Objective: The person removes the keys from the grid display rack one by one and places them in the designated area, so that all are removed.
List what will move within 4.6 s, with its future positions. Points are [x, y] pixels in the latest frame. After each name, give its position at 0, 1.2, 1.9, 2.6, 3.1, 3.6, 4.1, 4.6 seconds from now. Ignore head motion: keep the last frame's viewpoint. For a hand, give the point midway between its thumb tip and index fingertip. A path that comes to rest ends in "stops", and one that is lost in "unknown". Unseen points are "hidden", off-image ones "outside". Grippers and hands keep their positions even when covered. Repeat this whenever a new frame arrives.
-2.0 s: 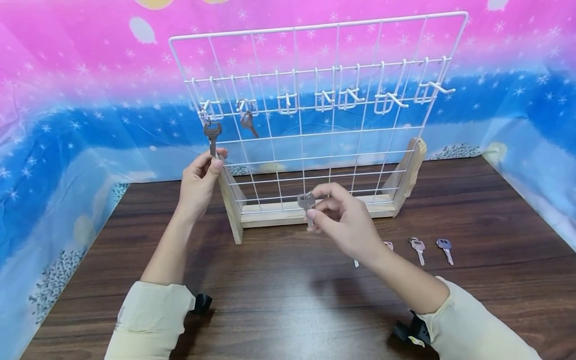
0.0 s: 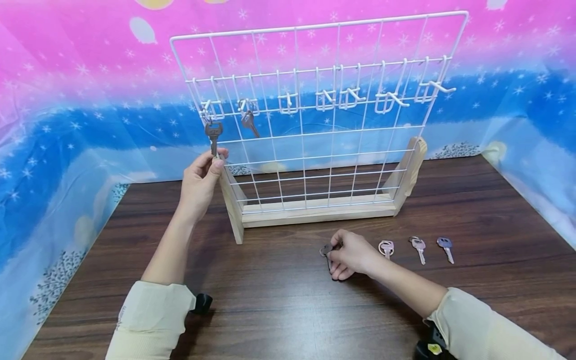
silver key with ring: [250, 124] [250, 124] [250, 124] [250, 124] [252, 124] [255, 129] [251, 128] [270, 136]
right hand: [322, 248] [324, 236] [296, 172] [250, 131] [249, 133] [250, 137] [248, 138] [263, 147]

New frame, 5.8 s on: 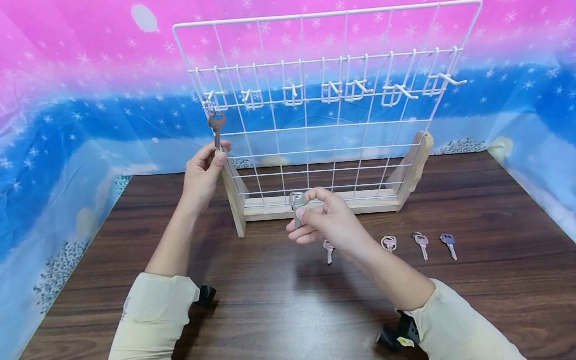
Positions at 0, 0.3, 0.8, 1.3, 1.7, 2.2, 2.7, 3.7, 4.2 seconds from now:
silver key with ring: [298, 207] [296, 231] [300, 248] [301, 257] stops
right hand: [292, 209] [291, 230] [296, 245] [298, 253] [298, 248] [297, 246] [284, 225] [224, 129] [220, 130]

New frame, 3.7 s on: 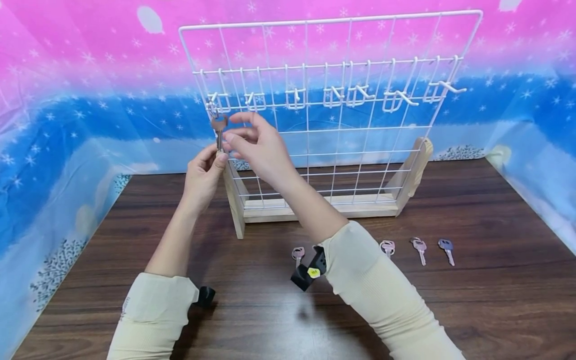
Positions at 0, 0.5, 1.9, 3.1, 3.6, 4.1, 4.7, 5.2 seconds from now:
long silver key with ring: [220, 130] [221, 137] [259, 192] [269, 258] stops
right hand: [226, 130] [222, 132] [259, 189] [268, 251] stops

